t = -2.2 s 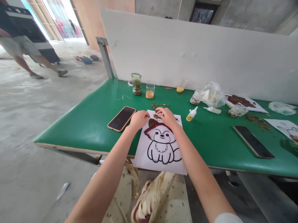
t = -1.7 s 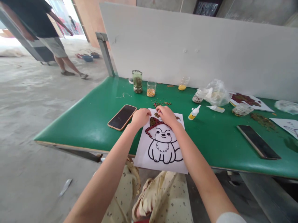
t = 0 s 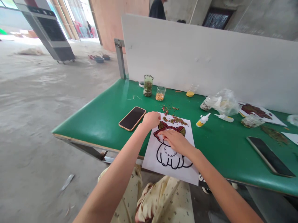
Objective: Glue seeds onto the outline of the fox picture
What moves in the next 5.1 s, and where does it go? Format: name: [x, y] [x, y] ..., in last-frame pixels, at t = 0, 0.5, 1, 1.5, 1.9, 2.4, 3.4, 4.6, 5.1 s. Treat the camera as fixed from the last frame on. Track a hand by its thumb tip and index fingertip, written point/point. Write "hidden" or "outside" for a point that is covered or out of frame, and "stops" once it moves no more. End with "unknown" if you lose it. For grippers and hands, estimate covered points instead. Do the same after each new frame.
right hand: [167, 138]/[159, 136] [166, 139]/[159, 137] [165, 138]/[160, 138] [165, 140]/[162, 140] [165, 139]/[163, 140] [166, 140]/[161, 141] [165, 140]/[162, 140] [161, 139]/[160, 133] [178, 119]/[177, 122]

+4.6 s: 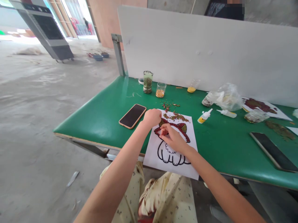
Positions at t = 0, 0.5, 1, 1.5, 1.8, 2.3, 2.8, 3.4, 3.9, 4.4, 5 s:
small red seed: hidden hidden [169, 113] [160, 135] [160, 135] hidden hidden hidden hidden hidden hidden
right hand: [161, 136]/[160, 130] [178, 115]/[178, 119] [171, 115]/[169, 115] [163, 136]/[162, 137] [162, 137]/[161, 138] [174, 121]/[169, 121] [184, 118]/[179, 114] [169, 107]/[168, 108] [169, 111]/[166, 112] [172, 111]/[171, 113] [168, 115]/[168, 116]

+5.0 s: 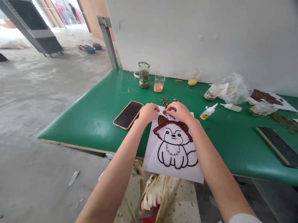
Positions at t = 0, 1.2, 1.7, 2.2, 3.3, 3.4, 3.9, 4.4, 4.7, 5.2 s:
small red seed: [166, 111] [166, 106] [165, 106] [165, 104] [166, 104] [166, 104] [164, 105] [163, 104] [175, 99] hidden
left hand: [154, 111]/[159, 113] [163, 109]/[163, 111] [165, 108]/[167, 110] [164, 106]/[165, 109] [166, 106]/[167, 109] [166, 106]/[167, 109] [164, 107]/[164, 110] [161, 105]/[162, 108] [157, 102]/[157, 108] [157, 106]/[157, 109]
right hand: [168, 112]/[168, 113] [167, 106]/[166, 106] [165, 105]/[165, 106] [165, 104]/[164, 105] [166, 105]/[165, 106] [166, 105]/[165, 106] [165, 107]/[164, 107] [166, 106]/[162, 106] [178, 98]/[175, 99] [184, 104]/[182, 98]

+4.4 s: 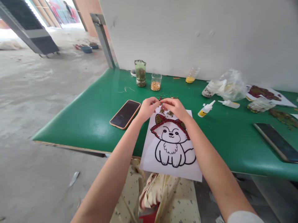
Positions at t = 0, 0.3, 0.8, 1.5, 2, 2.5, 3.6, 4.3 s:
small red seed: [160, 102] [172, 98] hidden hidden hidden hidden hidden hidden
left hand: [158, 104]/[159, 106] [154, 101]/[154, 106] [154, 105]/[154, 108] [153, 106]/[156, 108] [153, 107]/[157, 108] [154, 110]/[156, 112] stops
right hand: [162, 105]/[159, 104] [175, 97]/[172, 97] [181, 102]/[180, 96] [180, 104]/[170, 98] [174, 107]/[166, 102] [176, 111]/[166, 105] [173, 110]/[167, 106] [176, 108]/[171, 105]

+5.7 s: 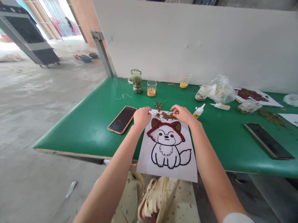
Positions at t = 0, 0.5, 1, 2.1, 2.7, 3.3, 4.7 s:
small red seed: hidden [174, 113] [162, 129] [160, 142] [158, 141] [157, 140] hidden
left hand: [148, 114]/[151, 111] [148, 114]/[151, 113] [148, 116]/[152, 114] [151, 117]/[153, 116] unknown
right hand: [175, 115]/[171, 112] [176, 115]/[172, 111] [163, 129]/[162, 129] [163, 142]/[166, 144] [163, 141]/[162, 143] [161, 138]/[160, 142] [165, 112]/[167, 111]

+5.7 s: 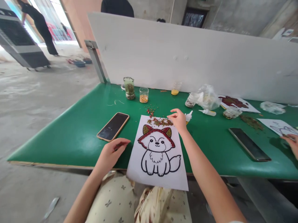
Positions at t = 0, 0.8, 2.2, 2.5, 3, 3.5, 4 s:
small red seed: hidden hidden hidden [169, 119] [151, 141] [148, 140] [151, 140]
left hand: [125, 145]/[130, 143] [141, 118]/[143, 119] [143, 120]/[145, 121] stops
right hand: [168, 116]/[171, 113] [174, 120]/[166, 114] [172, 121]/[168, 113] [171, 120]/[168, 113] [154, 145]/[148, 140] [152, 144]/[144, 140] [153, 142]/[150, 134]

